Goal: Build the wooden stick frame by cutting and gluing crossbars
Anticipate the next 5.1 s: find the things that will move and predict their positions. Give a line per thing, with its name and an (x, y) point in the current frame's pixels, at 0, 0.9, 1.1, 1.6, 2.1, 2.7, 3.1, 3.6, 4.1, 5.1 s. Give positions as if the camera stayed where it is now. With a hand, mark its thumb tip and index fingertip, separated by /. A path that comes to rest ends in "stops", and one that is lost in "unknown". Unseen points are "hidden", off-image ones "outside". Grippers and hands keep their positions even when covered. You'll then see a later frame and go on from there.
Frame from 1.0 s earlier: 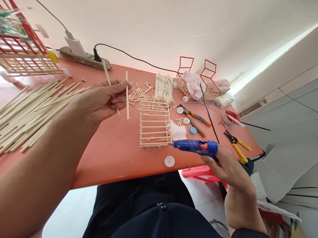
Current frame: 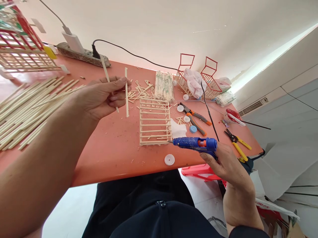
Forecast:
blue hot glue gun: (197, 145) (199, 139) (197, 135) (194, 134) (198, 141) (212, 129) (203, 120) stops
short wooden stick: (127, 93) (127, 92) (127, 92) (127, 92) (126, 91) (126, 92) (127, 93) (137, 103) (150, 116) (170, 120)
short wooden stick: (109, 84) (109, 84) (109, 84) (109, 83) (108, 83) (109, 83) (110, 84) (120, 90) (129, 95) (128, 89)
left hand: (124, 82)/(128, 84) (125, 82)/(128, 83) (125, 82)/(128, 84) (124, 82)/(128, 83) (124, 82)/(127, 82) (124, 82)/(128, 83) (127, 83)/(130, 86) (143, 89)/(137, 94) (158, 101)/(150, 106) (153, 99)/(150, 101)
right hand: (199, 149)/(207, 157) (200, 145)/(200, 146) (197, 142)/(194, 138) (195, 141)/(193, 137) (201, 148)/(202, 151) (210, 140)/(205, 135) (204, 126)/(203, 118) (211, 119)/(208, 112) (151, 106)/(157, 113) (166, 114)/(180, 120)

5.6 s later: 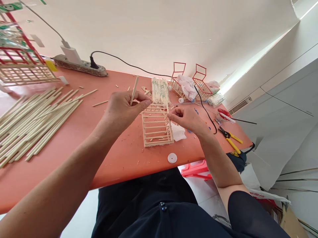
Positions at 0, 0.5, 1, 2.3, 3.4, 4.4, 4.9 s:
short wooden stick: (133, 98) (134, 99) (134, 101) (135, 102) (136, 103) (135, 104) (152, 120)
left hand: (151, 103)/(150, 105) (152, 104)/(151, 107) (151, 105)/(150, 107) (151, 107)/(149, 110) (149, 108)/(149, 109) (148, 106)/(150, 106) (158, 116)/(162, 117)
right hand: (165, 115)/(176, 121) (162, 116)/(175, 121) (164, 116)/(173, 122) (164, 118)/(172, 122) (166, 120)/(171, 124) (175, 132)/(168, 122) (168, 128)/(162, 116)

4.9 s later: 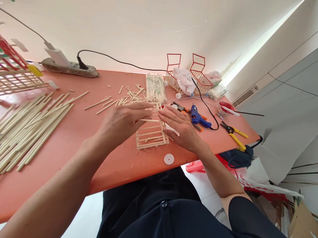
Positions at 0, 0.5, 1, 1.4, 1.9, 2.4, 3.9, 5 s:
right hand: (162, 128)/(155, 115) (162, 128)/(155, 117) (161, 129)/(156, 116) (161, 130)/(156, 116) (161, 130)/(155, 117) (160, 130)/(156, 116) (161, 132)/(154, 124) (168, 152)/(160, 142)

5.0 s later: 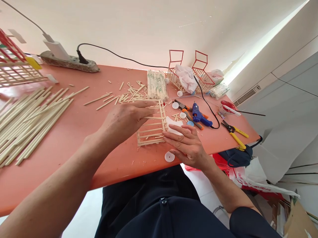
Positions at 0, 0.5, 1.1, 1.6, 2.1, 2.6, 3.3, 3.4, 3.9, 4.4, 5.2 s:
blue hot glue gun: (199, 116) (199, 116) (199, 116) (199, 116) (199, 116) (199, 116) (199, 114) (200, 114) (198, 114) (204, 101) (124, 94)
short wooden stick: (148, 118) (148, 118) (148, 117) (148, 115) (120, 93) (121, 95) (127, 98) (127, 97) (124, 95) (123, 95) (127, 96)
left hand: (149, 113)/(159, 114) (149, 112)/(157, 113) (150, 113)/(158, 114) (151, 111)/(157, 109) (127, 83)/(130, 88) (131, 87)/(136, 92) (133, 93)/(136, 92) (132, 93)/(135, 92) (125, 92)/(133, 90) (126, 92)/(128, 94) (134, 93)/(133, 96)
right hand: (169, 149)/(161, 139) (166, 141)/(159, 123) (164, 131)/(157, 117) (164, 120)/(156, 110) (186, 108)/(180, 102) (203, 111)/(200, 106) (202, 119)/(199, 113) (202, 118)/(201, 111) (201, 120)/(201, 112) (203, 109)/(199, 105) (165, 100)/(171, 111)

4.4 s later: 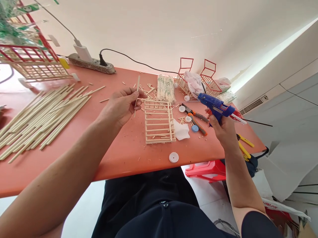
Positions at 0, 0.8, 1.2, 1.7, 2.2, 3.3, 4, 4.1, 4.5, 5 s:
blue hot glue gun: (215, 106) (155, 94) (155, 95) (156, 96) (155, 96) (152, 93) (156, 108) stops
left hand: (139, 93)/(142, 95) (146, 95)/(146, 97) (145, 96)/(147, 98) (142, 95)/(145, 96) stops
right hand: (209, 114)/(205, 111) (175, 103)/(179, 114) (174, 105)/(180, 114) (174, 104)/(176, 110) (174, 104)/(177, 110) (177, 101)/(179, 109) (178, 115)/(184, 124) (177, 116)/(183, 124) (177, 116)/(181, 123) (176, 117)/(179, 121)

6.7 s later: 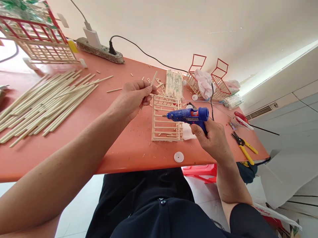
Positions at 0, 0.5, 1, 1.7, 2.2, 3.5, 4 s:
blue hot glue gun: (190, 116) (189, 121) (189, 121) (189, 122) (190, 121) (192, 131) (192, 129)
right hand: (190, 123)/(192, 128) (190, 128)/(199, 135) (191, 128)/(200, 135) (189, 128)/(197, 135) (190, 127)/(200, 135) (193, 137)/(201, 142) (193, 135)/(198, 139)

